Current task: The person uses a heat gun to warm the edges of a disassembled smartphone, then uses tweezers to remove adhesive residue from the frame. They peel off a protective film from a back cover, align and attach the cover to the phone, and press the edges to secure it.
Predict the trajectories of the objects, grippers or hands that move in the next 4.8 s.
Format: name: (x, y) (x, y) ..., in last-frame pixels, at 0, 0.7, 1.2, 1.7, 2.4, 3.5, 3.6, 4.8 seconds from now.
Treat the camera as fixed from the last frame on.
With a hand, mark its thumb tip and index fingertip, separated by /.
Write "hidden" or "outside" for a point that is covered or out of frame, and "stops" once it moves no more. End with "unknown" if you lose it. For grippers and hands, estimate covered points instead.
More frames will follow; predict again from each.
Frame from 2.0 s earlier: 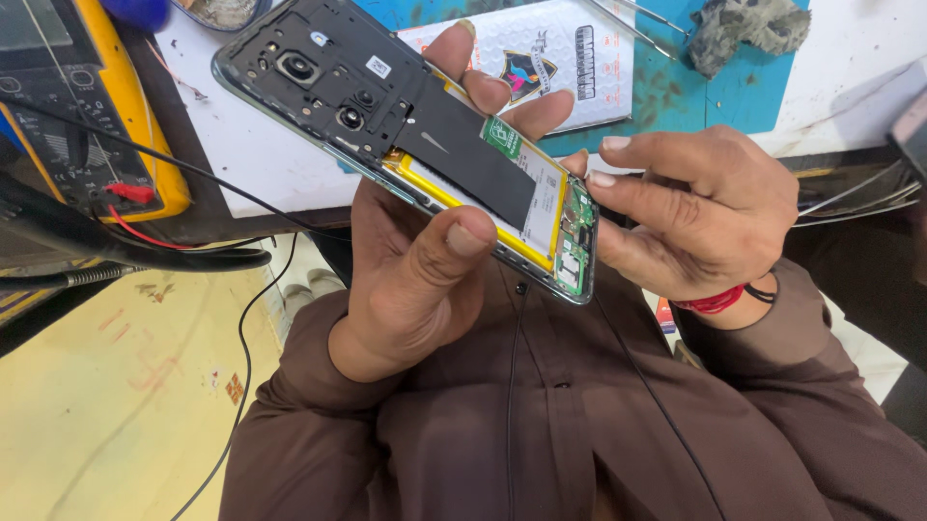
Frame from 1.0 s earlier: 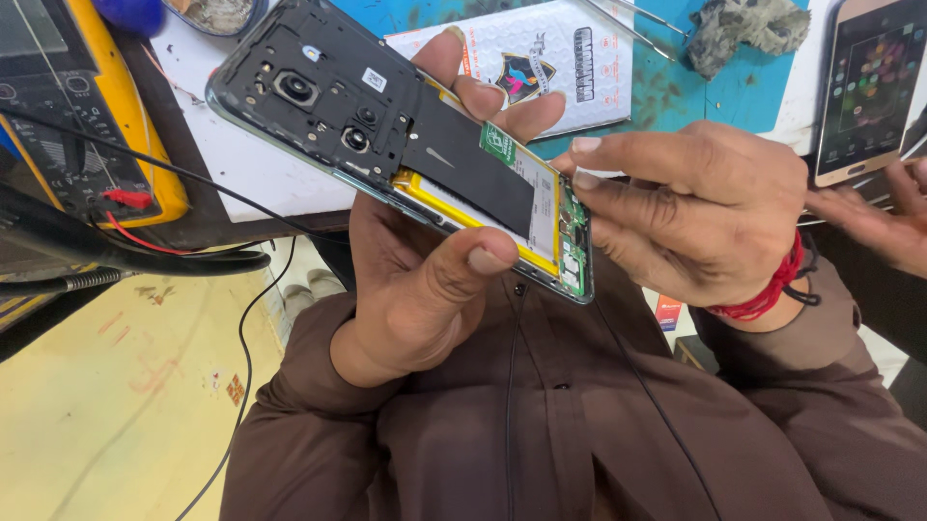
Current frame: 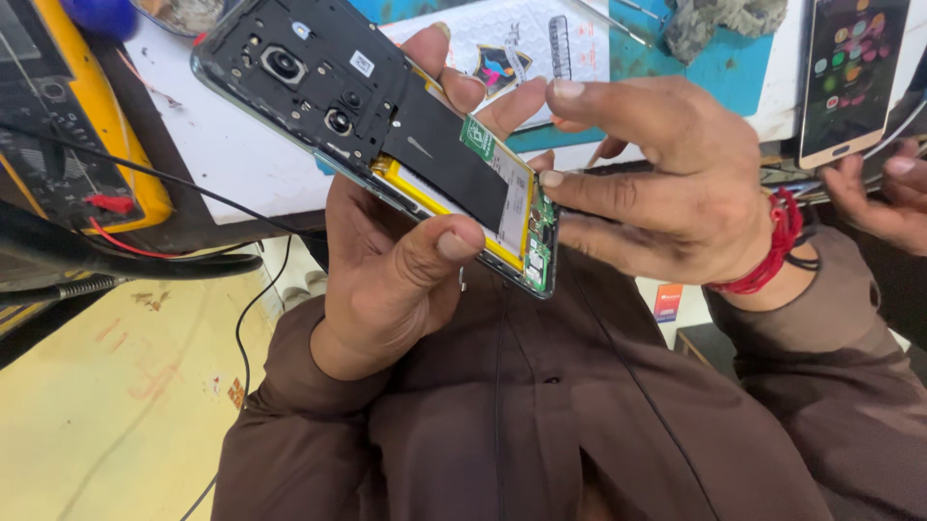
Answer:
disassembled black smartphone: (388, 142) (371, 144) (381, 137) (481, 83) (416, 109) (427, 111) (428, 110) (422, 106)
left hand: (463, 230)/(425, 59) (439, 232)/(400, 52) (437, 236)/(407, 49) (450, 129)/(440, 78) (294, 85)/(454, 87) (304, 84)/(474, 72) (305, 85)/(473, 68) (300, 76)/(481, 88)
right hand: (556, 223)/(550, 180) (547, 267)/(556, 173) (531, 272)/(532, 180) (538, 157)/(535, 115) (486, 192)/(472, 161) (489, 193)/(478, 162) (490, 193)/(478, 160) (520, 175)/(555, 110)

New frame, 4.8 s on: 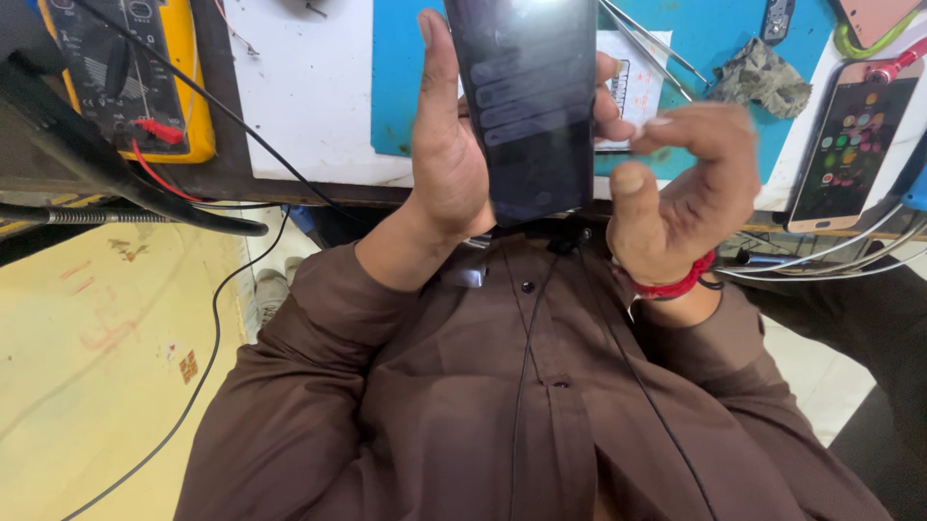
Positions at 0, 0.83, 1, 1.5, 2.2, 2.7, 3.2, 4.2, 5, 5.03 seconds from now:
disassembled black smartphone: (527, 84) (531, 94) (543, 95) (548, 98) (532, 97) (516, 96) (523, 99) (520, 115) stops
left hand: (417, 29)/(587, 80) (407, 33)/(588, 93) (404, 43)/(587, 81) (406, 40)/(583, 63) (436, 35)/(587, 67) (404, 37)/(561, 43) (410, 57)/(562, 41) (389, 62)/(561, 84) (395, 54)/(560, 84) (395, 54)/(560, 82)
right hand: (601, 168)/(642, 117) (566, 237)/(624, 132) (541, 232)/(611, 90) (532, 315)/(541, 194) (550, 278)/(619, 174) (553, 234)/(633, 148) (488, 248)/(598, 82) (507, 224)/(596, 104) (502, 217)/(593, 103) (502, 217)/(593, 103)

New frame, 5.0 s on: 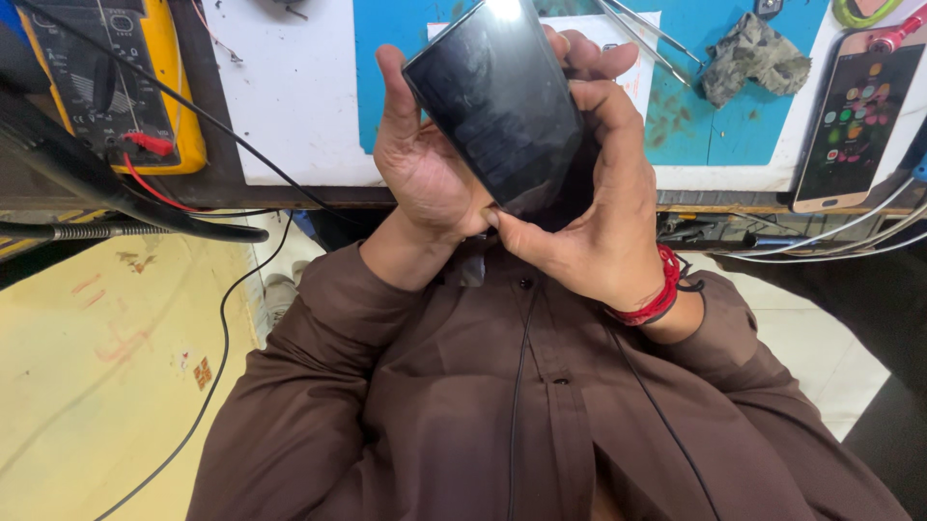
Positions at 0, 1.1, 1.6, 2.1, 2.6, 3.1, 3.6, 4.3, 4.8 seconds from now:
disassembled black smartphone: (501, 110) (499, 54) stops
left hand: (372, 57)/(541, 78) (384, 6)/outside (379, 4)/outside outside outside outside outside (384, 3)/outside (382, 2)/outside
right hand: (492, 217)/(578, 97) (492, 163)/(564, 26) (484, 157)/(561, 27) stops

